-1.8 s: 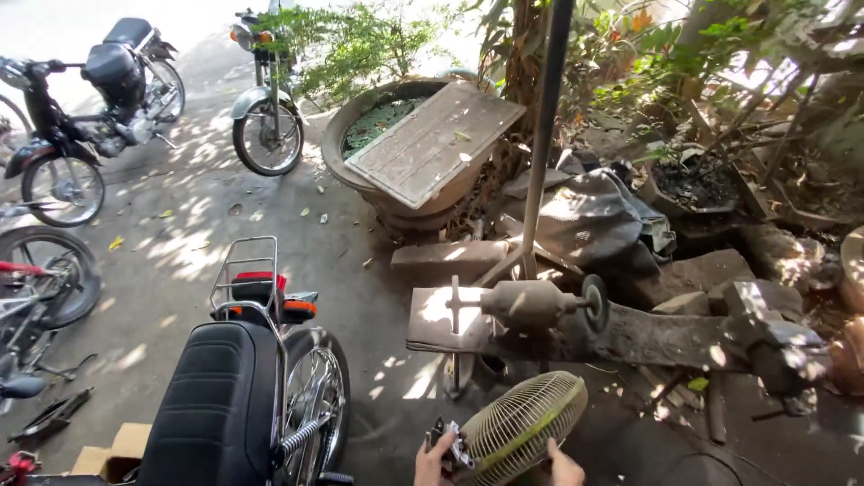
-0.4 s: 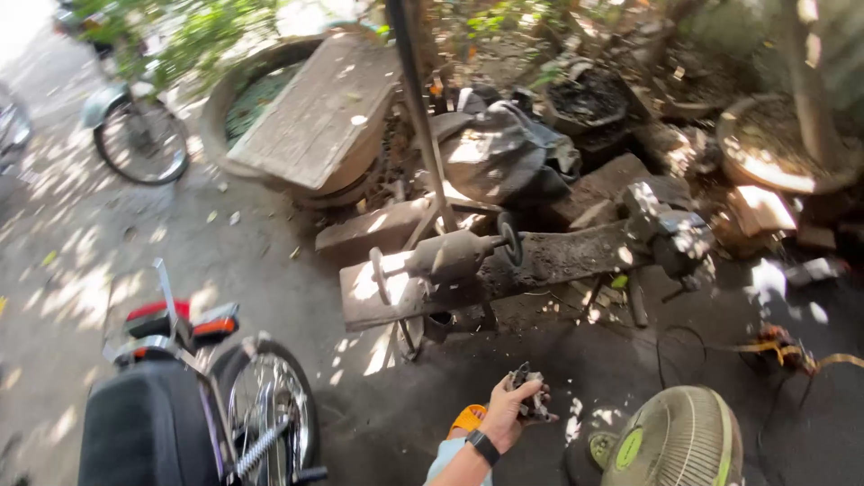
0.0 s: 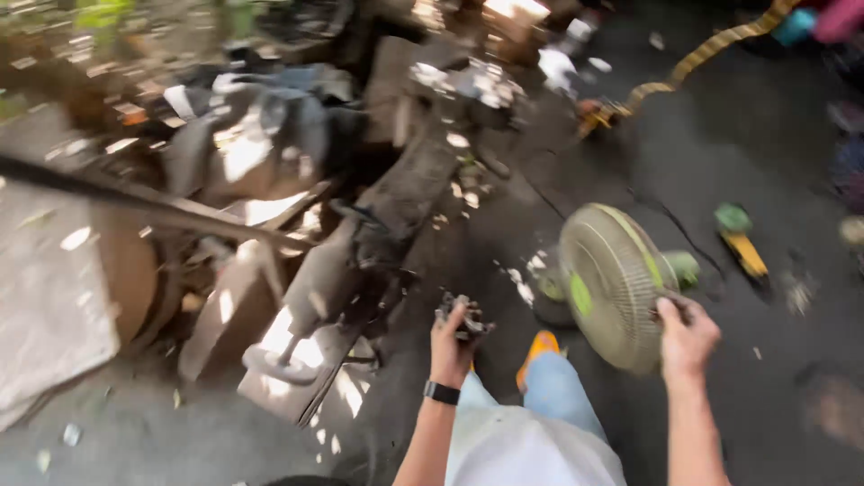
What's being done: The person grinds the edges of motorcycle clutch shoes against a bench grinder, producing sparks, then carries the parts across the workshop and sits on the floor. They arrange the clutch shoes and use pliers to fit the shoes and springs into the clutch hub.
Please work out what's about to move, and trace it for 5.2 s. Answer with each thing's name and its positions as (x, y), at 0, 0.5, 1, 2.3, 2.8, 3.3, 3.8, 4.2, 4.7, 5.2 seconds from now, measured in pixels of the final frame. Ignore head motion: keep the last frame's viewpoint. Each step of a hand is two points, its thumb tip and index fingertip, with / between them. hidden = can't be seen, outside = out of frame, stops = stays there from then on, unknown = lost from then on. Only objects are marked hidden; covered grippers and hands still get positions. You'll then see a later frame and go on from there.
curved metal clutch shoe: (462, 315) (436, 302) (374, 340) outside outside outside outside outside outside outside
curved metal clutch shoe: (471, 327) (449, 311) (391, 341) outside outside outside outside outside outside outside
left hand: (461, 308)/(466, 302) (439, 296)/(445, 295) (374, 333)/(368, 325) outside outside outside outside outside outside outside
right hand: (663, 303)/(665, 295) (601, 315)/(602, 310) unknown

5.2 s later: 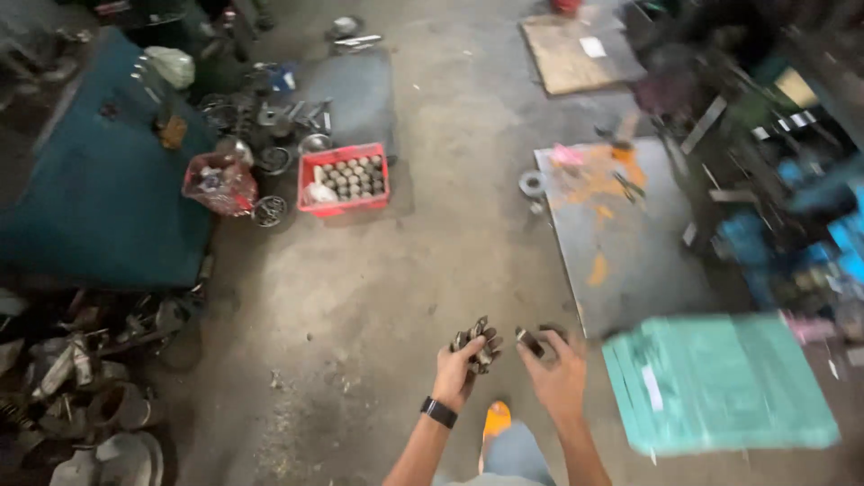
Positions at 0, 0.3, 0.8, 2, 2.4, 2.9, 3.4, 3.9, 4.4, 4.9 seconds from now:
curved metal clutch shoe: (532, 342) (491, 165) (467, 30) outside outside outside outside outside outside outside
curved metal clutch shoe: (475, 340) (451, 206) (449, 68) outside outside outside outside outside outside outside
curved metal clutch shoe: (481, 356) (457, 209) (454, 62) outside outside outside outside outside outside outside
left hand: (480, 341)/(485, 334) (448, 190)/(454, 187) (450, 46)/(455, 48) outside outside outside outside outside outside outside
right hand: (523, 348)/(535, 340) (490, 167)/(497, 164) (462, 34)/(465, 31) outside outside outside outside outside outside outside

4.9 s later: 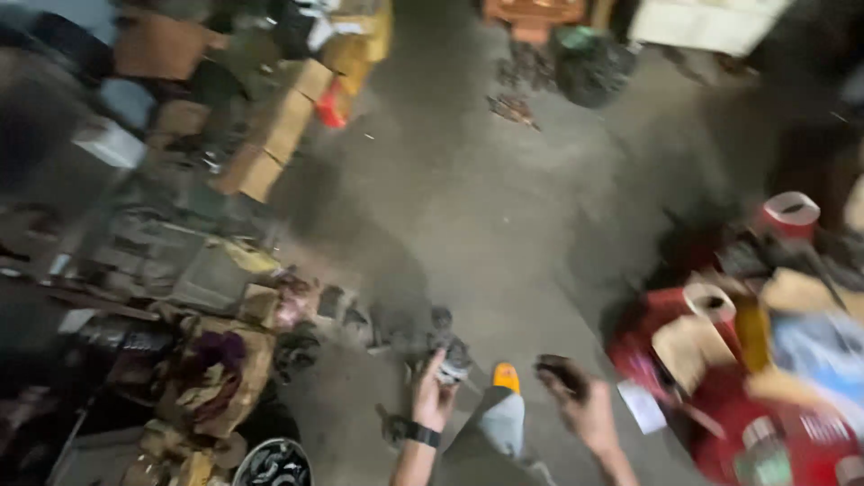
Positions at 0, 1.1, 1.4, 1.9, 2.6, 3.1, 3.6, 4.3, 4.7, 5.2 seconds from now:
curved metal clutch shoe: (559, 374) (398, 171) (406, 197) (408, 244) (417, 296) (404, 318) stops
curved metal clutch shoe: (450, 359) (402, 184) (416, 204) (419, 234) (464, 290) (475, 301) stops
curved metal clutch shoe: (454, 370) (410, 175) (418, 193) (417, 232) (464, 285) stops
left hand: (438, 354)/(443, 355) (403, 181)/(405, 184) (417, 208)/(413, 205) (423, 249)/(419, 244) (460, 286)/(463, 295) (446, 309)/(455, 318) (435, 305)/(435, 311) stops
right hand: (548, 381)/(542, 365) (406, 169)/(393, 177) (417, 188)/(405, 204) (412, 238)/(412, 251) (417, 288)/(419, 299) (407, 312)/(406, 323) (417, 291)/(418, 297) (425, 299)/(426, 304) (426, 304)/(425, 305) (430, 304)/(428, 310)

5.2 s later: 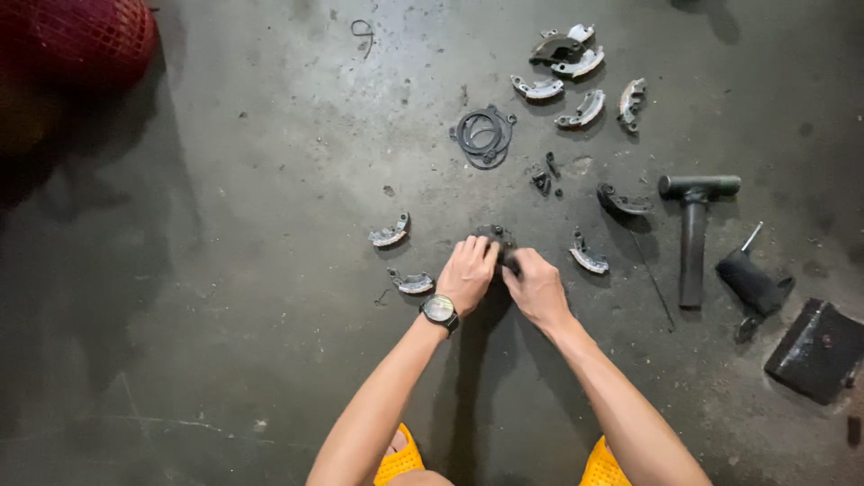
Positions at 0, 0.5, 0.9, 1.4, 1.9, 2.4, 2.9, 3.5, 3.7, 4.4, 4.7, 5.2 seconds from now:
curved metal clutch shoe: (587, 257) (581, 257) (516, 277) (513, 276) (474, 289) (474, 289) (474, 289) (461, 207) (466, 212) (466, 212) (466, 212) (469, 235)
curved metal clutch shoe: (390, 232) (390, 232) (390, 232) (390, 232) (377, 239) (494, 273) (522, 253) (496, 286) (493, 303) stops
curved metal clutch shoe: (412, 282) (412, 282) (412, 282) (412, 282) (412, 282) (412, 282) (412, 282) (412, 282) (425, 277) (555, 288) (553, 275) (526, 267)
left hand: (488, 264)/(493, 243) (495, 256)/(492, 239) (489, 253)/(491, 239) (491, 252)/(493, 235) (448, 239)/(436, 209) (493, 271)/(496, 255) (492, 247)/(478, 224) (487, 259)/(487, 230) (439, 280)/(428, 248) (504, 259)/(500, 243) (490, 266)/(496, 249) (454, 239)/(461, 222)
right hand: (505, 270)/(513, 254) (574, 274)/(586, 243) (514, 291)/(518, 255) (508, 291)/(519, 251) (502, 295)/(507, 257) (502, 291)/(508, 257) (521, 265)/(526, 229) (500, 303)/(502, 264) (503, 292)/(514, 265) (573, 275)/(556, 269) (541, 282)/(552, 256) (525, 282)/(522, 251)

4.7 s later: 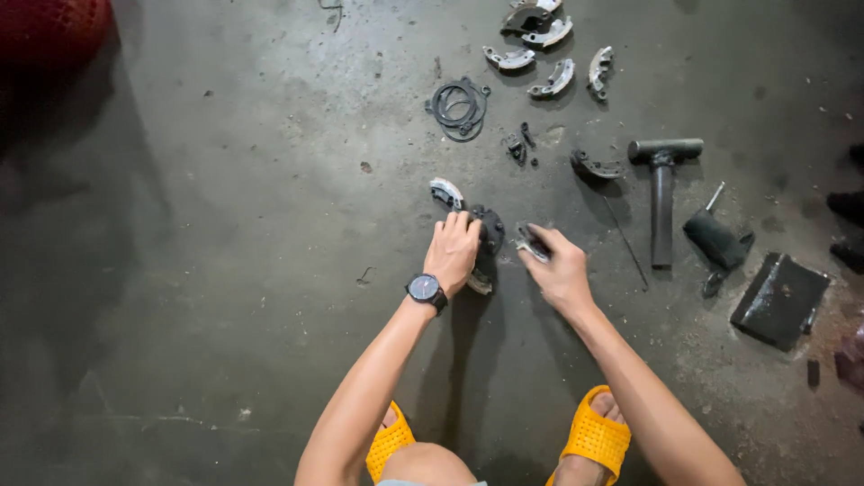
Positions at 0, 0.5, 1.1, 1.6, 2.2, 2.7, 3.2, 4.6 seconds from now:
round black clutch hub: (485, 231) (475, 233) (464, 233) stops
curved metal clutch shoe: (445, 193) (450, 211) (426, 202) (426, 202) (426, 202) (426, 202) (416, 214) hidden
curved metal clutch shoe: (479, 282) (479, 282) hidden hidden hidden hidden (465, 281) (487, 261)
curved metal clutch shoe: (533, 244) (507, 239) (496, 252) (496, 252) (496, 252) (496, 252) (481, 220) (464, 213)
small black rubber damper: (533, 162) (533, 162) (534, 161) (466, 207) (465, 215) hidden hidden hidden
left hand: (472, 240)/(477, 223) (435, 216)/(441, 199) (462, 248)/(454, 231) (458, 244)/(455, 231) (455, 242)/(455, 232) (452, 248)/(457, 236) (459, 235)/(466, 202) (470, 243)/(439, 206)
right hand: (523, 253)/(532, 227) (507, 254)/(503, 223) (530, 171)/(537, 155) (473, 217)/(470, 207) (471, 221)/(470, 212) (526, 206)/(531, 167) (536, 191)/(537, 179) (483, 233)/(484, 225)

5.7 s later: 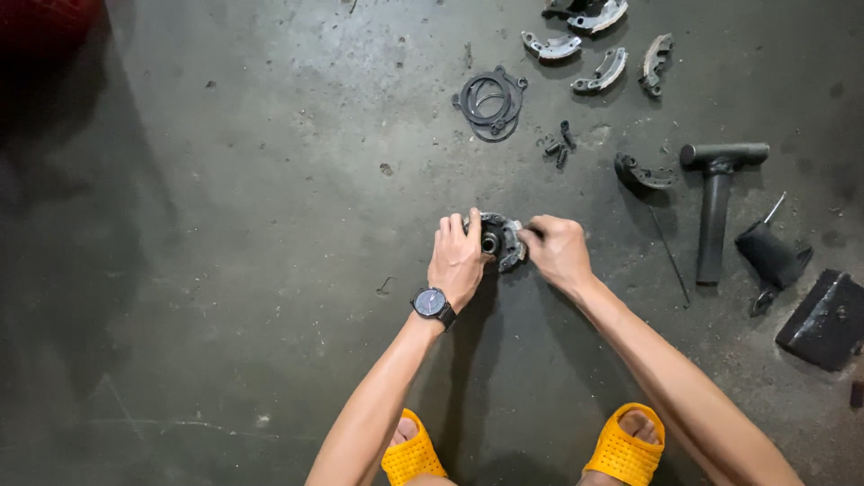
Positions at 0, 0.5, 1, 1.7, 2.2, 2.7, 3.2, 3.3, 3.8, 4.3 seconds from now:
round black clutch hub: (489, 243) (479, 253) (489, 268) (497, 251) (498, 249) (500, 246) (501, 249) (502, 248) (497, 249) (501, 259)
curved metal clutch shoe: hidden hidden (474, 321) (523, 276) (523, 276) (527, 275) (529, 276) (539, 278) (517, 241) (533, 248)
curved metal clutch shoe: (513, 244) (499, 244) (496, 235) (492, 222) (496, 223) (499, 222) (499, 223) (500, 223) hidden hidden
curved metal clutch shoe: (490, 219) hidden hidden (507, 321) (496, 323) (497, 321) (497, 319) (500, 316) (502, 312) (530, 388)
left hand: (487, 258)/(473, 209) (484, 270)/(454, 239) (477, 273)/(506, 243) (492, 281)/(478, 217) (492, 282)/(478, 216) (493, 278)/(480, 215) (490, 275)/(480, 215) (489, 271)/(482, 215) (497, 279)/(480, 218) (517, 303)/(486, 230)
right hand: (521, 230)/(525, 227) (544, 199)/(543, 192) (562, 123)/(569, 117) (515, 242)/(515, 233) (514, 242)/(526, 238) (514, 244)/(518, 229) (522, 269)/(526, 231) (539, 281)/(537, 234) (530, 233)/(528, 222) (541, 236)/(530, 231)

